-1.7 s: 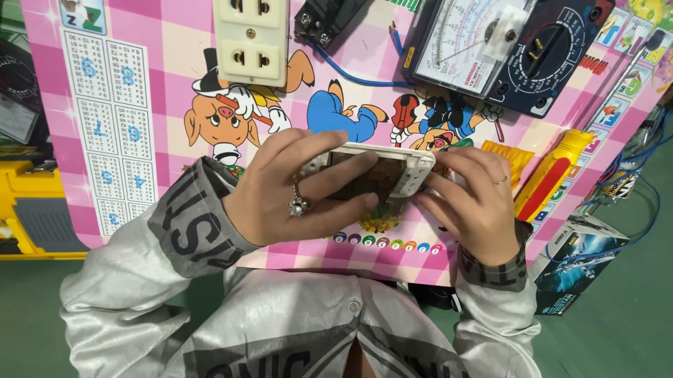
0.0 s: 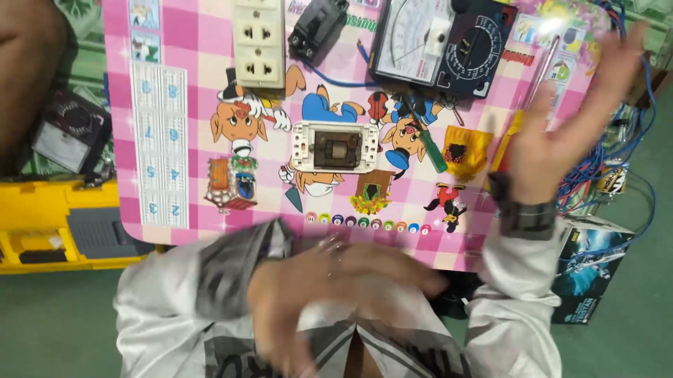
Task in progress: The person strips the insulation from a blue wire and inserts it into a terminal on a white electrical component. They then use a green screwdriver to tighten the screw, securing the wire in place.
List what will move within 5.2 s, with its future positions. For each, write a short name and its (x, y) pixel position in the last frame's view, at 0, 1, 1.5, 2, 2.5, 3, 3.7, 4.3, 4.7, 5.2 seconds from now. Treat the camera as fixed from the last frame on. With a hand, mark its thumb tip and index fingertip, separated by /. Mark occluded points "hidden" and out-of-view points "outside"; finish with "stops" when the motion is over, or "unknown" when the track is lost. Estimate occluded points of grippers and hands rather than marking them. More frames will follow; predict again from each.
short blue wire: (334, 82) (334, 82) (538, 133) (506, 154) (546, 158) (532, 149) (446, 188) (430, 192) (422, 197) (396, 212)
short blue wire: (364, 54) (364, 54) (364, 54) (364, 54) (366, 103) (347, 89) (346, 65) stops
left hand: (356, 276)/(339, 251) (113, 376)/(177, 345) (287, 223)/(282, 193) (342, 74)/(360, 51) (344, 68)/(334, 82) (313, 86)/(307, 89) (371, 193)/(365, 170) (376, 204)/(374, 184) (370, 194)/(366, 192) (379, 217)/(372, 213)
right hand: (542, 86)/(598, 44) (357, 82)/(371, 76) (501, 149)/(512, 136) (502, 194)/(504, 178) (564, 172)/(559, 159) (557, 157)/(544, 150) (478, 186)/(472, 185) (461, 187)/(455, 189) (442, 196)/(426, 205) (401, 216)/(387, 215)

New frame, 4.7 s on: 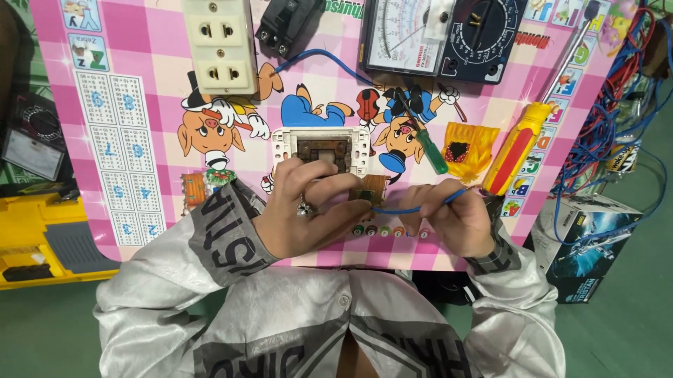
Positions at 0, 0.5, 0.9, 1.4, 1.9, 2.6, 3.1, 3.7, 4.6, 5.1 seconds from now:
short blue wire: (423, 208) (394, 225) (386, 232) (366, 232) (370, 235) (368, 199) (360, 227) (342, 237) (365, 221) (368, 223)
left hand: (363, 207)/(359, 204) (374, 235)/(367, 229) (374, 249)/(367, 234) (368, 238)/(362, 231) (372, 242)/(366, 234) (355, 202)/(351, 207) (365, 239)/(358, 232) (365, 241)/(359, 243) (354, 205)/(344, 218) (353, 206)/(347, 218)
right hand: (445, 207)/(427, 216) (400, 230)/(384, 227) (415, 220)/(392, 220) (379, 225)/(373, 214) (382, 230)/(381, 226) (384, 188)/(387, 189) (394, 223)/(402, 212) (380, 230)/(382, 227) (387, 226)/(393, 210) (385, 228)/(385, 215)

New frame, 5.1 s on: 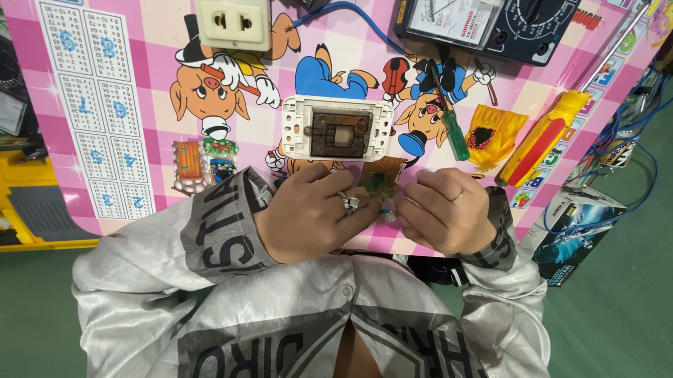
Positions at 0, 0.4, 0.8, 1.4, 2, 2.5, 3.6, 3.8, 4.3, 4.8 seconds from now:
short blue wire: (385, 213) (403, 212) hidden hidden hidden (347, 181) (375, 222) (380, 217) (382, 221) (384, 224)
left hand: (374, 195)/(364, 207) (366, 198)/(360, 216) (363, 206)/(358, 217) (376, 201)/(360, 212) (382, 203)/(395, 198) (363, 197)/(391, 181) (380, 228)/(354, 238) (378, 221)/(350, 239) (375, 221)/(347, 240) (377, 225)/(355, 241)
right hand: (400, 218)/(399, 203) (398, 206)/(396, 205) (400, 203)/(396, 209) (399, 212)/(398, 208) (423, 197)/(407, 199) (389, 212)/(378, 218) (405, 225)/(400, 214) (395, 231)/(391, 211) (389, 223)/(396, 216) (391, 228)/(393, 226)

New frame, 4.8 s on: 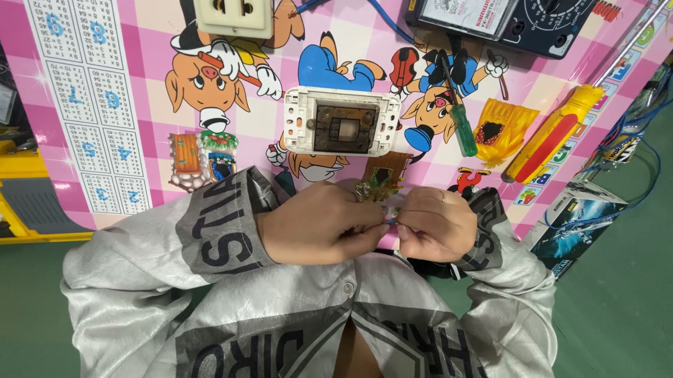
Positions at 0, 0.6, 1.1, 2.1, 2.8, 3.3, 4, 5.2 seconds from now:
short blue wire: (389, 223) (389, 222) (388, 221) (388, 221) (388, 223) (373, 235) (387, 234) (390, 229)
right hand: (395, 226)/(397, 224) (392, 227)/(401, 210) (391, 218)/(399, 215) (393, 223)/(396, 221) (398, 239)/(399, 217) (396, 232)/(401, 219) (397, 238)/(402, 231) (434, 240)/(434, 237)

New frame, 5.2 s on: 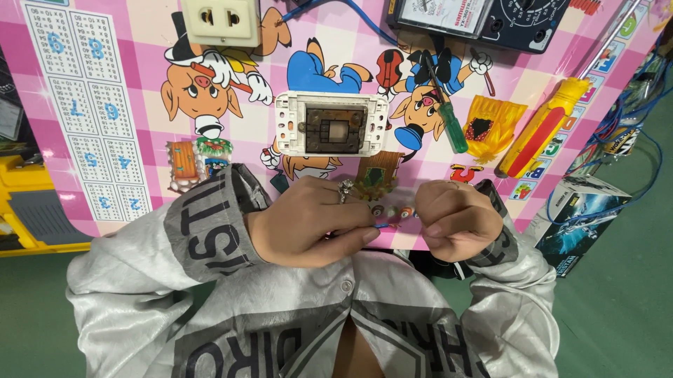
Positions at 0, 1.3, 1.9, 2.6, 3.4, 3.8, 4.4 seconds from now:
short blue wire: (377, 227) (431, 152) (400, 120) (400, 116) (393, 130) (397, 132) (397, 141)
left hand: (372, 230)/(359, 239) (360, 190)/(346, 119) (322, 108)/(341, 84) (333, 118)/(342, 85) (356, 113)/(356, 106) (349, 115)/(348, 105) (343, 110)/(347, 103)
right hand: (423, 237)/(424, 234) (448, 154)/(456, 151) (446, 105)/(424, 105) (388, 122)/(389, 109) (387, 152)/(395, 122) (542, 144)/(487, 164) (465, 117)/(459, 111)

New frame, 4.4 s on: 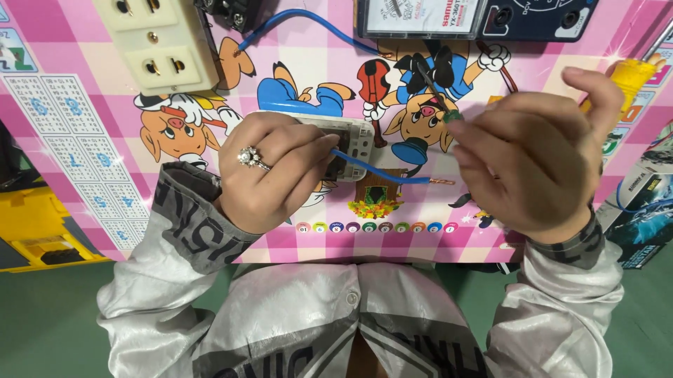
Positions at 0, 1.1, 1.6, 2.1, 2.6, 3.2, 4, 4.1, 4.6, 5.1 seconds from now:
white electrical switch with dark back: (331, 147) (334, 158) (332, 160) (328, 155) (335, 148) (329, 149) (337, 138) (334, 136) (360, 206) (370, 213)
short blue wire: (387, 176) (380, 165) (380, 175) (370, 177) (355, 167) (356, 155) (291, 161) (293, 158) (285, 203) (281, 245)
small brass screw: hidden hidden hidden hidden hidden hidden (359, 150) (359, 154) (411, 265) (428, 281)
left hand: (322, 148)/(328, 138) (330, 151)/(323, 147) (331, 158)/(330, 151) (322, 156)/(321, 154) (323, 151)/(319, 145) (322, 152)/(318, 143) (322, 144)/(308, 145) (321, 143)/(308, 144) (324, 200)/(331, 197) (331, 213)/(340, 212)
right hand: (475, 136)/(468, 129) (610, 27)/(607, 8) unknown

